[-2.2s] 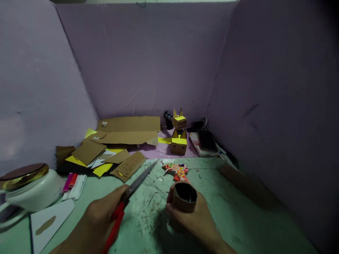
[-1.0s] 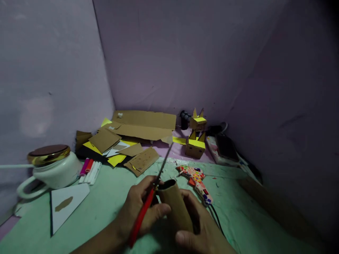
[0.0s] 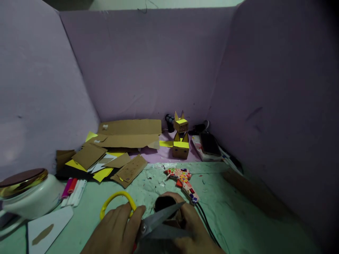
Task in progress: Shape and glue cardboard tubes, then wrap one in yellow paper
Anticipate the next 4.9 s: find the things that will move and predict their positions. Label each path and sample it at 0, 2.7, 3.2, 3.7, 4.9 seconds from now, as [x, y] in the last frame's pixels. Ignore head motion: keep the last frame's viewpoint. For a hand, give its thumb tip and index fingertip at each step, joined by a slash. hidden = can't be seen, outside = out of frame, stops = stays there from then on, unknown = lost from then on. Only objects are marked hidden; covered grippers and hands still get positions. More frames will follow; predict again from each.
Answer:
brown cardboard tube: [166, 212] [164, 210] [159, 195] [159, 200] [161, 202]
red and yellow scissors: [143, 228] hidden [111, 182] hidden [106, 179]
right hand: [162, 233]/[160, 204] [157, 228]/[157, 216] [149, 212]/[150, 191] [152, 219]/[152, 186] [157, 210]/[162, 180]

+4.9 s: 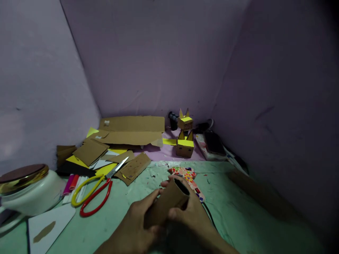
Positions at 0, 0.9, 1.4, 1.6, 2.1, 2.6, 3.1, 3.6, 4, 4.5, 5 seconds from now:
brown cardboard tube: [168, 202] [160, 203] [164, 216] [165, 218] [164, 203] [167, 208] [165, 210] [165, 212] [165, 214] [164, 204] [161, 212]
left hand: [164, 231]/[168, 191] [152, 216]/[156, 195] [154, 223]/[164, 208] [155, 221]/[165, 219] [153, 208]/[150, 184] [153, 207]/[153, 196] [153, 209]/[152, 195] [155, 213]/[153, 202] [156, 218]/[159, 206] unknown
right hand: [168, 212]/[169, 180] [167, 225]/[167, 189] [172, 222]/[165, 208] [173, 220]/[166, 216] [180, 209]/[174, 208] [170, 216]/[168, 197] [167, 228]/[166, 198] [166, 227]/[163, 201] [164, 225]/[163, 201] [162, 219]/[165, 194] [162, 223]/[159, 205]

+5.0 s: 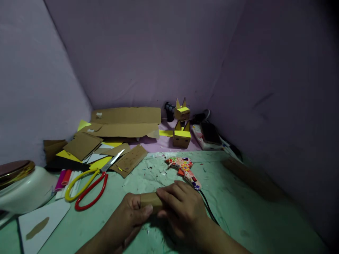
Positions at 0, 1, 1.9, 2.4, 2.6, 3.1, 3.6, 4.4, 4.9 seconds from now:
brown cardboard tube: [158, 202] [160, 198] [151, 189] [149, 188] [143, 186] stops
colorful patterned glue gun: [183, 166] [183, 166] [186, 158] [193, 165] [181, 180] [170, 205] [164, 209] [168, 206] [170, 203]
left hand: [160, 207]/[163, 219] [157, 209]/[169, 203] [142, 193]/[143, 203] [143, 195]/[150, 194] [140, 196]/[148, 190] [139, 196]/[142, 215] [134, 201]/[140, 214] [137, 199]/[144, 204] [140, 199]/[147, 196]
right hand: [159, 213]/[156, 195] [162, 212]/[156, 188] [187, 174]/[188, 175] [196, 180]/[185, 182] [182, 199]/[177, 196] [173, 219]/[169, 180] [173, 220]/[171, 185] [175, 212]/[174, 182] [180, 212]/[173, 178]

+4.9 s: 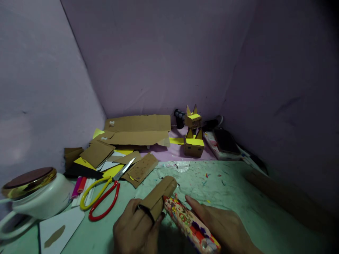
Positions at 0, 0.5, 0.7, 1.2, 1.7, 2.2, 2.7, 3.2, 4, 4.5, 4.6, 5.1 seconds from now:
brown cardboard tube: [158, 197] [159, 195] [160, 194] [174, 206] [179, 212] [182, 218] [179, 217] [180, 213] stops
colorful patterned glue gun: [188, 223] [182, 230] [180, 233] [211, 175] [206, 182] stops
left hand: [154, 214]/[161, 211] [148, 214]/[157, 226] [150, 216]/[156, 227] [160, 212]/[166, 207] [165, 217]/[166, 229] [167, 215]/[167, 232] [164, 219]/[167, 207] [166, 211]/[171, 205] stops

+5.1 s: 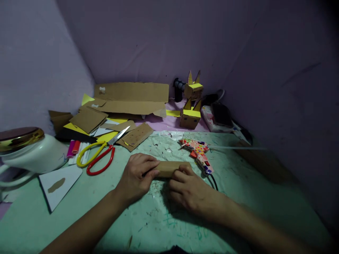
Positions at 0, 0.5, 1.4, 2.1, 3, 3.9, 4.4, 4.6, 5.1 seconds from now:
brown cardboard tube: [169, 169] [169, 169] [179, 170] [167, 186] [158, 205] [154, 200] [151, 202] [152, 198] [187, 187]
left hand: [157, 168]/[162, 164] [157, 168]/[162, 164] [139, 146]/[148, 147] [168, 176]/[176, 176] [176, 196]/[177, 195] [171, 190]/[174, 186] [169, 184]/[173, 171] [173, 188]/[172, 169] [191, 194]/[196, 179]
right hand: [166, 195]/[173, 199] [118, 250]/[127, 253] [183, 174]/[169, 169] [193, 162]/[182, 154] [173, 206]/[180, 202] [181, 190]/[178, 180] [183, 188]/[180, 181] [183, 180]/[183, 174] [206, 149]/[204, 148]

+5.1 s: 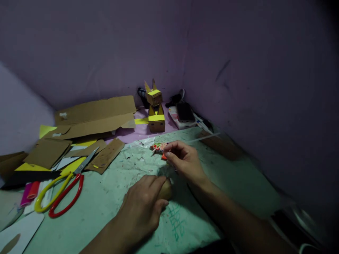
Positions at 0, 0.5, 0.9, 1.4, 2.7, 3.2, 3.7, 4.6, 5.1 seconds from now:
brown cardboard tube: [159, 194] [151, 192] [149, 194] hidden [131, 203] [146, 168] [142, 174] [141, 175] [131, 171]
left hand: [163, 199]/[168, 182] [163, 197]/[170, 185] [162, 200]/[167, 195] [157, 209]/[165, 201] [140, 180]/[146, 167] [130, 187]/[130, 169] [137, 185]/[133, 168] [137, 182]/[132, 171] [129, 177]/[125, 166]
right hand: [164, 152]/[163, 152] [165, 153]/[163, 151] [161, 157]/[156, 157] [151, 167]/[151, 162] [149, 200]/[144, 203] [155, 174]/[156, 174] [149, 181]/[151, 175] unknown

